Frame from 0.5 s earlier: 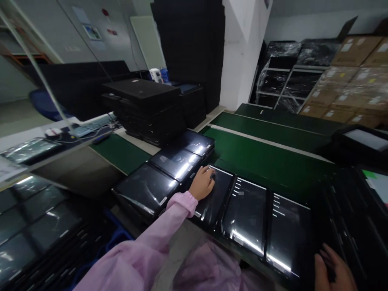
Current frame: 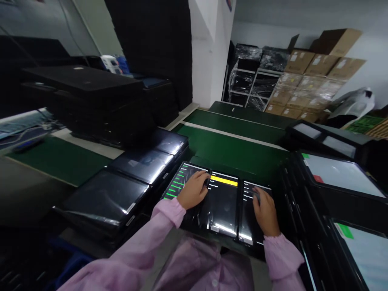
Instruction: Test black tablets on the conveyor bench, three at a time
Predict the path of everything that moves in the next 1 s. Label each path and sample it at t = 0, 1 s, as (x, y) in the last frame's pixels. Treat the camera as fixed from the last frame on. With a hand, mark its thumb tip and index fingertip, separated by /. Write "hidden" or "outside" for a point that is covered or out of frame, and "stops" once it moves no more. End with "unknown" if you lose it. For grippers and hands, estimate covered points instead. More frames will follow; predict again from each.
left hand: (203, 187)/(212, 178) (204, 195)/(214, 185)
right hand: (255, 196)/(252, 188) (253, 204)/(252, 196)

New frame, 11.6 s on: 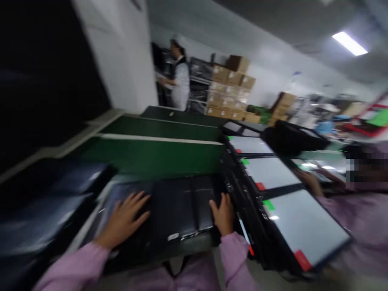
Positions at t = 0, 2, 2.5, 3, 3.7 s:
black tray of three tablets: (172, 210) (103, 208) (103, 208) (176, 216) (167, 215)

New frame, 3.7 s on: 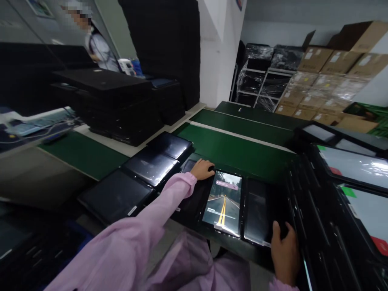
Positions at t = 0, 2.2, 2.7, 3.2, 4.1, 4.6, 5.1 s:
left hand: (213, 172)/(216, 167) (174, 194)/(168, 184) (170, 210)/(165, 191) (170, 206)/(165, 189) (172, 195)/(167, 188) (190, 227)/(195, 214) (207, 229)/(216, 218)

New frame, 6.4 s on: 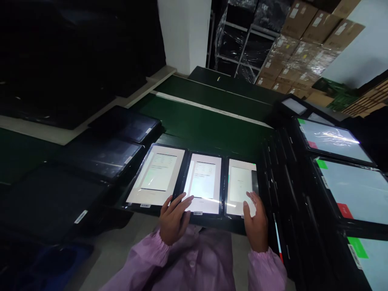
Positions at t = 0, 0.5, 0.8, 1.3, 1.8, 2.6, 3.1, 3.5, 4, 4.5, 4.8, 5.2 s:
left hand: (186, 209)/(192, 203) (186, 209)/(192, 203) (186, 209)/(192, 203) (183, 206)/(188, 198) (178, 203)/(183, 193) stops
right hand: (246, 203)/(249, 193) (243, 204)/(246, 194) (249, 205)/(254, 195) (262, 213)/(262, 207) (246, 196)/(259, 186) (259, 188)/(258, 183) (245, 218)/(259, 201) (247, 205)/(261, 194) (241, 209)/(245, 197) (241, 209)/(241, 199) (248, 210)/(248, 201) (244, 209)/(245, 199)

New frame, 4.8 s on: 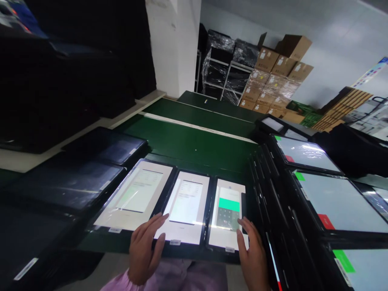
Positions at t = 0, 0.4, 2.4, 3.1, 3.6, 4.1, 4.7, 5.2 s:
left hand: (161, 232)/(167, 219) (161, 232)/(167, 220) (149, 220)/(144, 203) (142, 227)/(147, 214) (141, 217)/(142, 204) (176, 226)/(180, 210) (174, 229)/(177, 212) (184, 229)/(190, 215)

